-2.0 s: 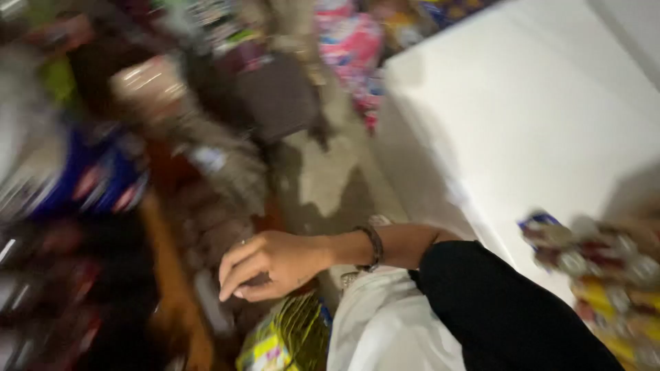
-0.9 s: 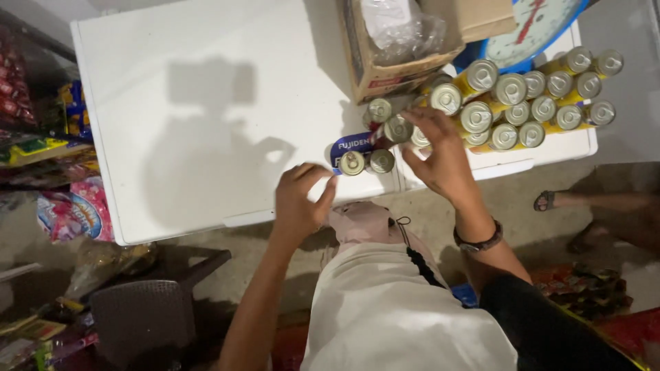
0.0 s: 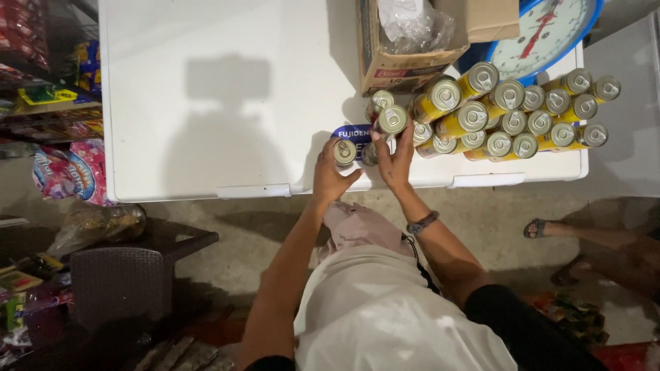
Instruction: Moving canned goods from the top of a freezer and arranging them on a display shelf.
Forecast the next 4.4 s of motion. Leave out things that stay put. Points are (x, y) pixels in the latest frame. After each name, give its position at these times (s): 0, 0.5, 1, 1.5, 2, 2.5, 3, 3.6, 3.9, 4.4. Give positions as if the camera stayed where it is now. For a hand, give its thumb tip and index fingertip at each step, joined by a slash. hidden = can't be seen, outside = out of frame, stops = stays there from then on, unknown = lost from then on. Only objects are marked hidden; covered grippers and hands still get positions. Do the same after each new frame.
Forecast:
red can with gold lid: (343, 154) (357, 161) (325, 177) (198, 263) outside outside outside outside outside outside
red can with white label patch: (370, 155) (375, 156) (339, 155) (175, 241) outside outside stops
red can with white label patch: (377, 130) (381, 132) (329, 131) (143, 224) outside outside outside outside stops
red can with white label patch: (390, 121) (393, 123) (356, 113) (140, 202) outside outside outside outside outside outside
left hand: (361, 170)/(338, 137) (374, 175)/(361, 146) (344, 173)/(325, 157) (213, 242)/(173, 246) outside outside outside outside outside outside
right hand: (374, 134)/(399, 110) (380, 135)/(404, 114) (354, 131)/(361, 105) (176, 210)/(152, 162) outside outside outside outside outside outside

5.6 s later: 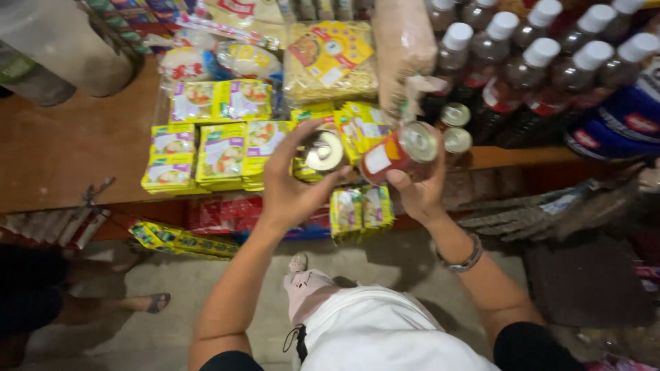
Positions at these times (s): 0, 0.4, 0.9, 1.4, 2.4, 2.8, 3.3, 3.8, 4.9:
red can with gold lid: (321, 153) (153, 71) (104, 61) (146, 40) (167, 26) (148, 11) (141, 24) stops
red can with white label patch: (455, 144) (455, 144) (455, 144) (455, 144) (455, 144) (455, 144) (455, 144) hidden (426, 154)
red can with white label patch: (400, 153) (210, 66) (100, 30) (148, 23) hidden hidden (166, 24) stops
left hand: (347, 169)/(318, 123) (177, 88)/(146, 45) (126, 74)/(104, 45) (161, 56)/(146, 24) (174, 42)/(170, 13) (160, 26)/outside (232, 14)/outside (464, 160)/(479, 153) (380, 152)/(407, 112)
right hand: (392, 174)/(416, 127) (219, 94)/(230, 51) (121, 60)/(107, 13) (167, 46)/(158, 12) (182, 19)/(179, 12) (169, 27)/outside (233, 15)/outside (473, 181)/(495, 150) (409, 166)/(438, 138)

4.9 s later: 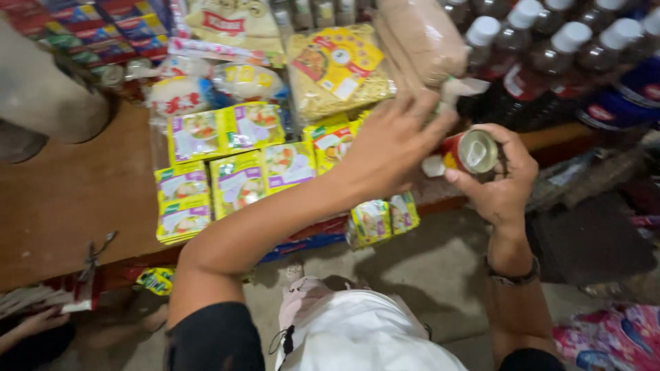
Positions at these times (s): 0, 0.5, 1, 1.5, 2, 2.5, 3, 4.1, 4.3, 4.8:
red can with white label patch: (469, 153) (171, 81) (84, 0) (112, 19) (117, 21) (67, 16) stops
red can with white label patch: hidden (65, 57) (54, 20) (78, 21) (83, 26) (38, 26) stops
left hand: (419, 160)/(450, 112) (110, 81)/(74, 30) (93, 34)/(61, 2) (111, 38)/(86, 3) (133, 56)/(77, 17) (119, 61)/(41, 29) (201, 245)/(204, 235) outside outside outside
right hand: (450, 169)/(477, 133) (201, 114)/(202, 53) (106, 24)/outside (129, 41)/outside (132, 41)/(124, 3) (119, 7)/outside (274, 171)/(278, 158) outside outside outside

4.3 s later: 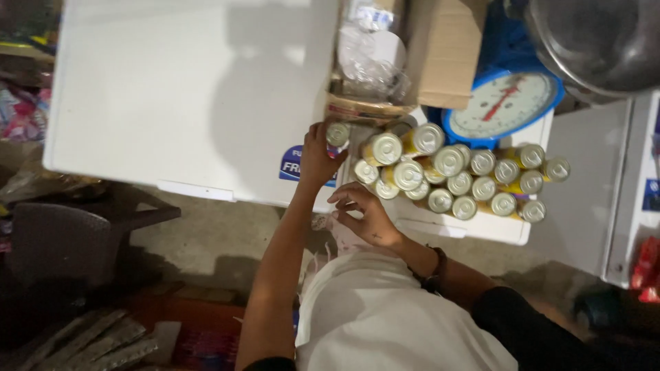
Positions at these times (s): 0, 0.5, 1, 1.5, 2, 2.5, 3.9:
red Uni-Pak can: (337, 135) (281, 175) (165, 341) outside outside outside hidden
left hand: (344, 152)/(329, 119) (285, 173)/(270, 166) (177, 338)/(144, 337) outside outside outside outside
right hand: (338, 215)/(331, 201) (311, 217)/(302, 193) (209, 327)/(180, 314) outside outside outside (301, 294)/(290, 283)

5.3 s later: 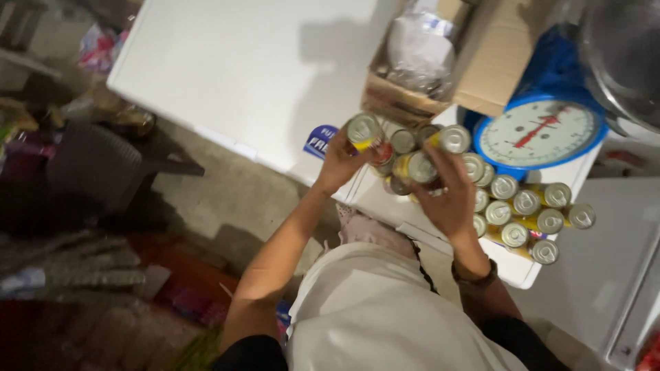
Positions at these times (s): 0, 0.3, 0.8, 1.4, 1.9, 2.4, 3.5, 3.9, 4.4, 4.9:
yellow Argentina can: (368, 137) (280, 164) (159, 326) outside outside outside outside stops
yellow Argentina can: (416, 168) (334, 164) (174, 292) outside outside outside outside stops
left hand: (377, 152)/(372, 126) (276, 163)/(288, 152) (180, 312)/(156, 295) outside outside outside outside outside outside (334, 204)/(331, 186)
right hand: (404, 182)/(422, 145) (346, 159)/(346, 126) (165, 260)/(169, 253) outside outside outside outside outside (218, 276)/(202, 264) (426, 147)/(430, 129)

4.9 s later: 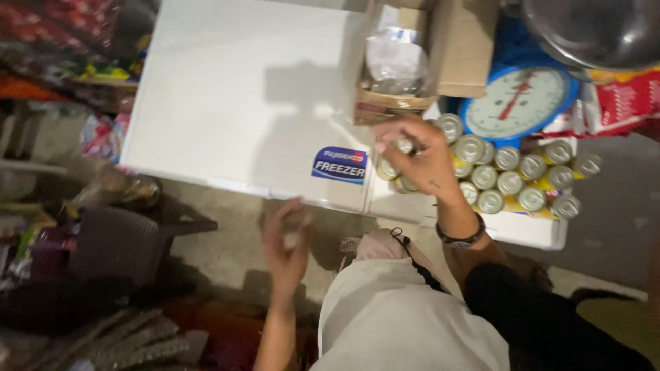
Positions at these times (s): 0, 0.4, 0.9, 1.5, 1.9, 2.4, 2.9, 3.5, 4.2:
yellow Argentina can: (444, 129) (444, 129) (416, 136) (183, 234) outside outside outside outside outside
yellow Argentina can: (467, 150) (467, 150) (447, 150) (250, 192) (109, 363) outside outside outside outside
left hand: (306, 219)/(299, 204) (383, 157)/(383, 130) (423, 153)/(418, 118) (241, 200)/(234, 181) outside outside outside outside outside
right hand: (375, 148)/(374, 132) (425, 155)/(451, 108) (427, 158)/(450, 136) (262, 164)/(250, 154) (116, 313)/(111, 321) outside outside outside outside

